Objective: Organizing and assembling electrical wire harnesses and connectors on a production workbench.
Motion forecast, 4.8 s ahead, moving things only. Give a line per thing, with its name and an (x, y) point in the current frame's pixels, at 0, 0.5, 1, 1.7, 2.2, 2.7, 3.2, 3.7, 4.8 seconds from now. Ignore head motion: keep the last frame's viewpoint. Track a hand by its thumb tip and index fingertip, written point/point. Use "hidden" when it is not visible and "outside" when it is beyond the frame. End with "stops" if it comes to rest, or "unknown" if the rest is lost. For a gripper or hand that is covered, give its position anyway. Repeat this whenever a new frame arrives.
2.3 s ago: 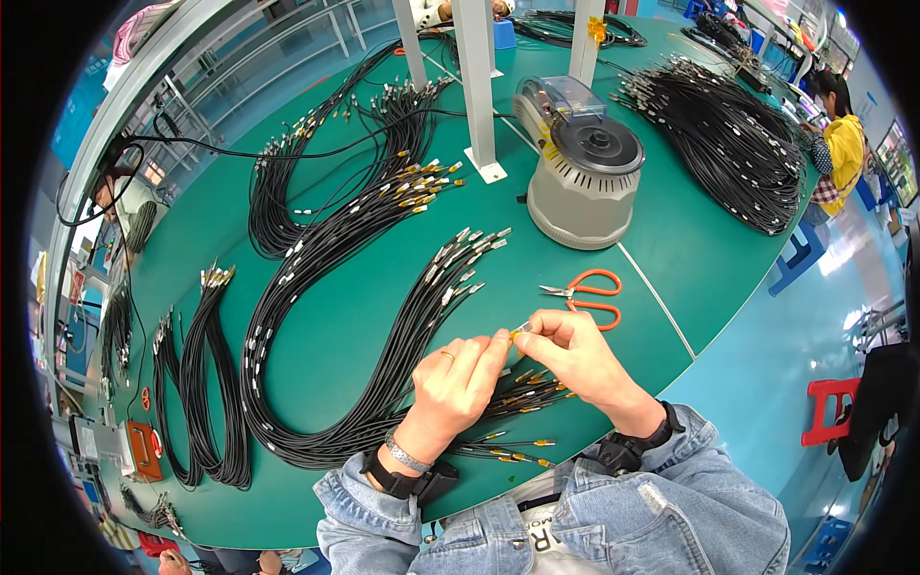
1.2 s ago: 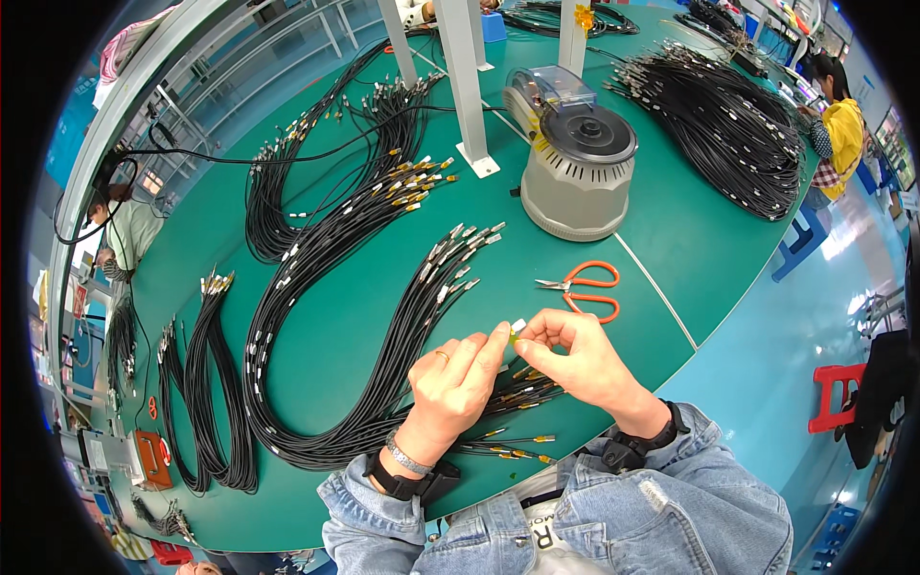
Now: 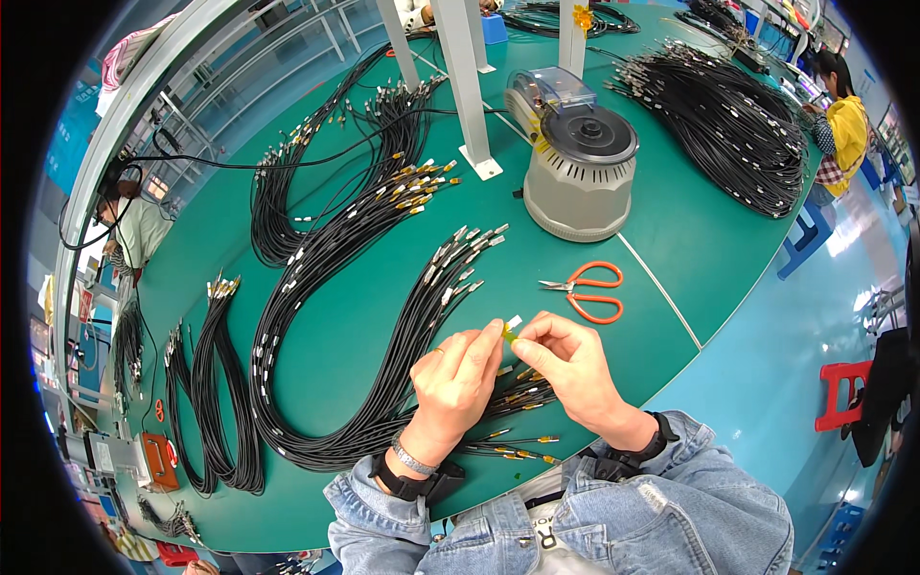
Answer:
black cable with metal connector: (509, 328) (509, 331) (510, 336) (509, 346) (491, 347) (512, 351) (517, 356) stops
black cable with metal connector: hidden hidden hidden hidden hidden hidden hidden (416, 319) (483, 348)
piece of yellow tape: (510, 336) (509, 337) (509, 339) (509, 351) (493, 347) (514, 346) (532, 346) stops
piece of yellow tape: hidden hidden hidden hidden hidden hidden hidden (537, 135) (502, 350)
left hand: (490, 336)/(495, 322) (495, 342)/(497, 330) (498, 345)/(496, 342) (500, 353)/(507, 361) (481, 349)/(497, 377) (507, 348)/(520, 364) (504, 352)/(501, 340) (427, 312)/(421, 310) (480, 357)/(476, 353)
right hand: (518, 349)/(518, 345) (517, 350)/(518, 348) (515, 349)/(514, 348) (513, 347)/(513, 347) (511, 348)/(504, 346) (522, 340)/(516, 345) (566, 219)/(553, 216) (538, 145)/(542, 155) (504, 357)/(509, 366)

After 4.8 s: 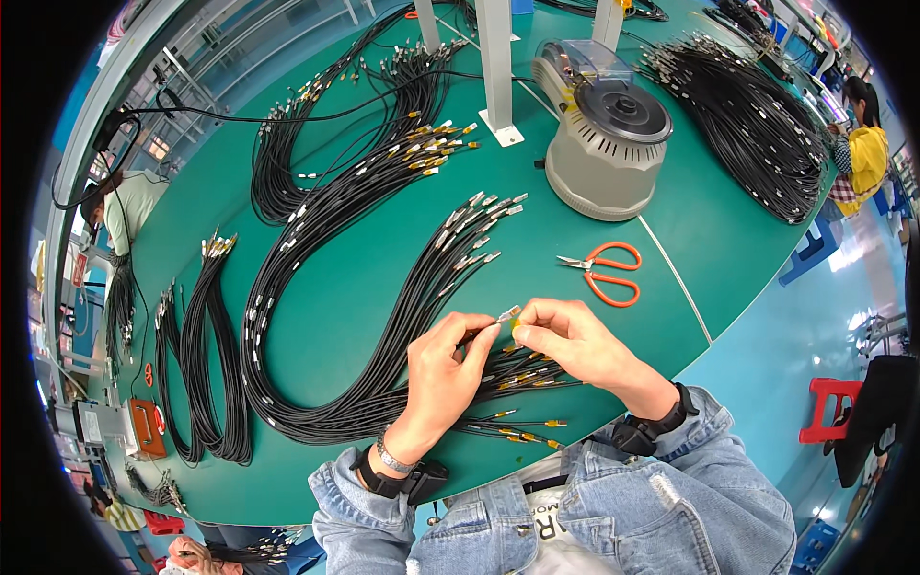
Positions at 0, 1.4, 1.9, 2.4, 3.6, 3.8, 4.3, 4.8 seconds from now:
orange-handled scissors: (605, 272) (605, 272) (605, 272) (605, 272) (593, 281) (595, 331) (569, 359) (566, 357)
black cable with metal connector: (496, 322) (506, 329) (507, 329) (508, 328) (509, 344) (512, 349) (504, 353) (501, 354)
piece of yellow tape: (516, 326) (515, 330) (515, 330) (513, 335) (522, 340) (525, 347) (514, 350) (512, 351)
left hand: (492, 331)/(488, 327) (501, 340)/(506, 325) (504, 338)/(506, 328) (502, 333)/(506, 333) (502, 351)/(498, 346) (501, 356)/(498, 349) (502, 363)/(495, 357) (499, 363)/(492, 359)
right hand: (518, 334)/(522, 343) (514, 335)/(530, 346) (514, 335)/(531, 348) (516, 346)/(520, 356) (615, 293)/(599, 261) (603, 347)/(580, 312) (575, 369)/(551, 334) (572, 368)/(549, 339)

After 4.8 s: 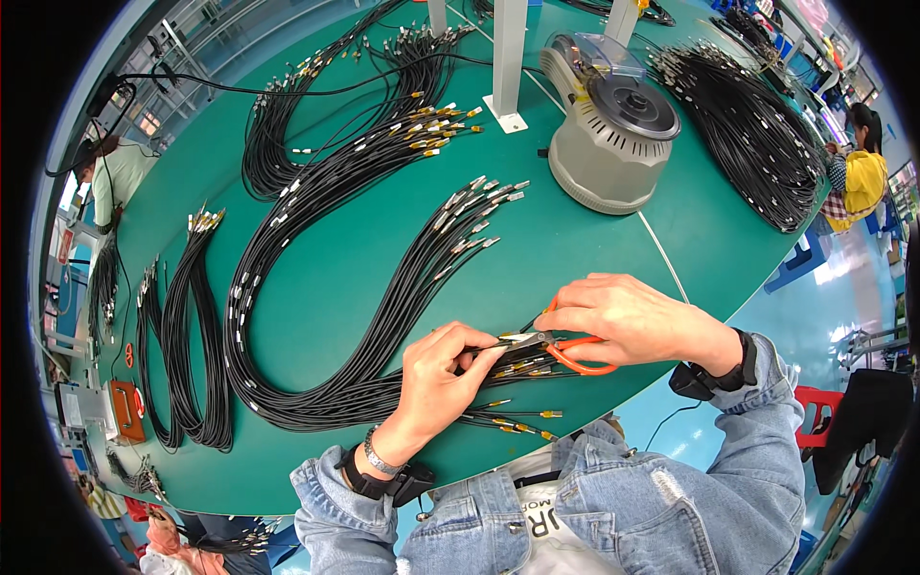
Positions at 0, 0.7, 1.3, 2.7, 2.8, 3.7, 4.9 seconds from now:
orange-handled scissors: (566, 346) (590, 265) (595, 241) (598, 212) (599, 212) (598, 222) (599, 249)
black cable with metal connector: (497, 342) (497, 336) (503, 303) (433, 332) (433, 332) (433, 332) hidden
black cable with metal connector: hidden hidden hidden (243, 549) (243, 549) (191, 545) (518, 244)
piece of yellow tape: (507, 339) (514, 332) (535, 284) (495, 265) (495, 265) (495, 265) hidden
left hand: (497, 350)/(490, 346) (494, 343)/(485, 339) (498, 315)/(485, 311) (360, 404)/(320, 392) (283, 496)/(258, 504) (203, 543)/(207, 537) (507, 260)/(509, 257)
right hand: (571, 358)/(550, 328) (592, 277)/(575, 250) (589, 236)/(575, 210) (600, 213)/(589, 194) (599, 213)/(588, 193) (598, 221)/(585, 202) (608, 225)/(602, 210)

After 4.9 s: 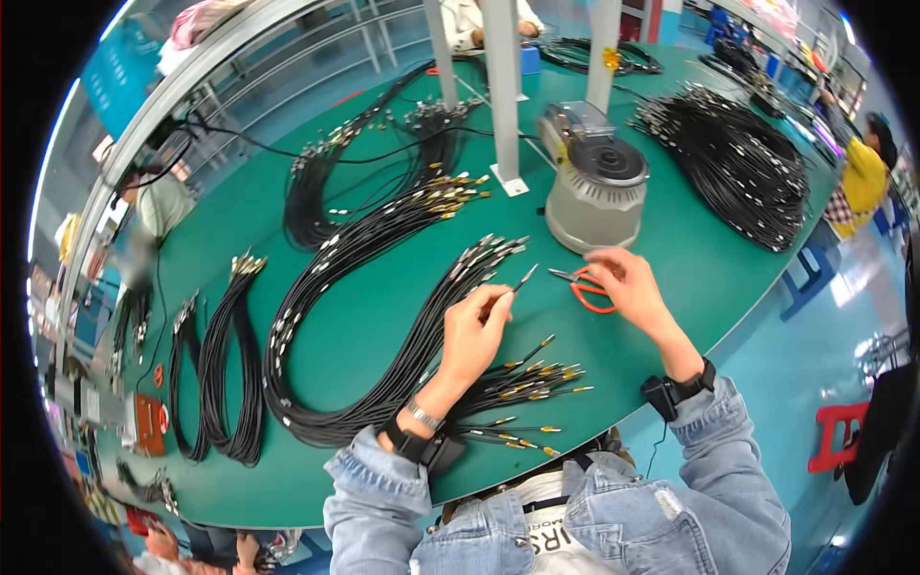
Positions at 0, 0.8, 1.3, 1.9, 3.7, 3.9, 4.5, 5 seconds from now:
black cable with metal connector: (517, 286) (510, 283) (511, 283) (531, 295) (514, 282) (516, 281) (503, 274) (503, 288)
piece of yellow tape: hidden hidden hidden hidden (553, 169) (628, 136) (533, 294) (528, 303)
right hand: (595, 266)/(590, 254) (559, 160)/(561, 169) (545, 245)/(546, 256) (546, 317)/(552, 322) (559, 168)/(551, 170) (608, 161)/(619, 144) (540, 313)/(536, 304) (538, 325)/(533, 310)

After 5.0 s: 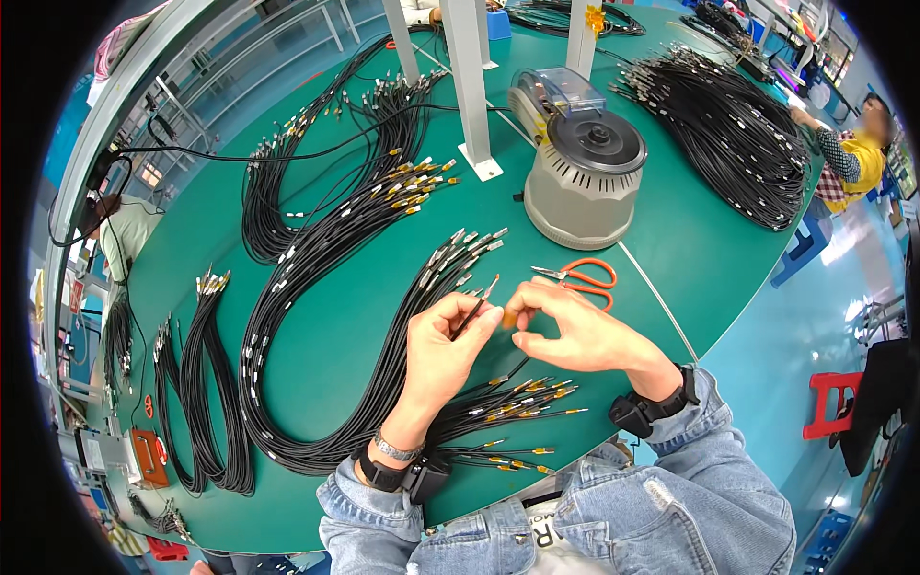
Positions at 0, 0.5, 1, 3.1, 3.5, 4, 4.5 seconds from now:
black cable with metal connector: (479, 303) (481, 302) (506, 304) (509, 310) (518, 300) (500, 301) (504, 304)
left hand: (496, 316)/(491, 315) (497, 313)/(493, 312) (493, 317)/(494, 304) (499, 320)/(501, 310) (495, 321)/(507, 304) (489, 317)/(493, 295) (491, 318)/(493, 303)
right hand: (522, 344)/(516, 325) (511, 329)/(512, 314) (517, 319)/(522, 317) (519, 315)/(523, 318) (519, 316)/(523, 317) (520, 318)/(517, 315) (515, 322)/(513, 321)

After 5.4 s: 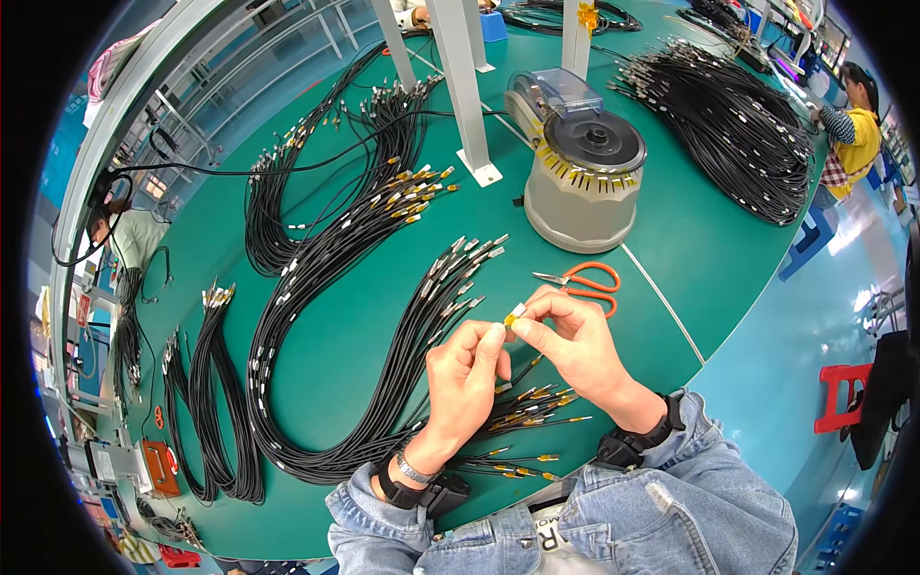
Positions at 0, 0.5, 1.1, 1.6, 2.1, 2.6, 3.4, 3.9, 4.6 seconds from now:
black cable with metal connector: (510, 319) (513, 327) (508, 334) (495, 358) (483, 378) (486, 355) (492, 353) stops
piece of yellow tape: (510, 321) (512, 321) (515, 322) (537, 299) (541, 285) (503, 340) (499, 350) stops
left hand: (499, 330)/(508, 340) (503, 329)/(519, 353) (493, 323)/(514, 355) (474, 335)/(508, 360) (445, 458)/(447, 438) (474, 375)/(471, 361) (493, 361)/(490, 345) stops
right hand: (519, 327)/(517, 328) (520, 323)/(523, 324) (525, 320)/(511, 317) (541, 297)/(530, 296) (551, 278)/(539, 278) (511, 334)/(500, 334) (511, 347)/(505, 340) unknown

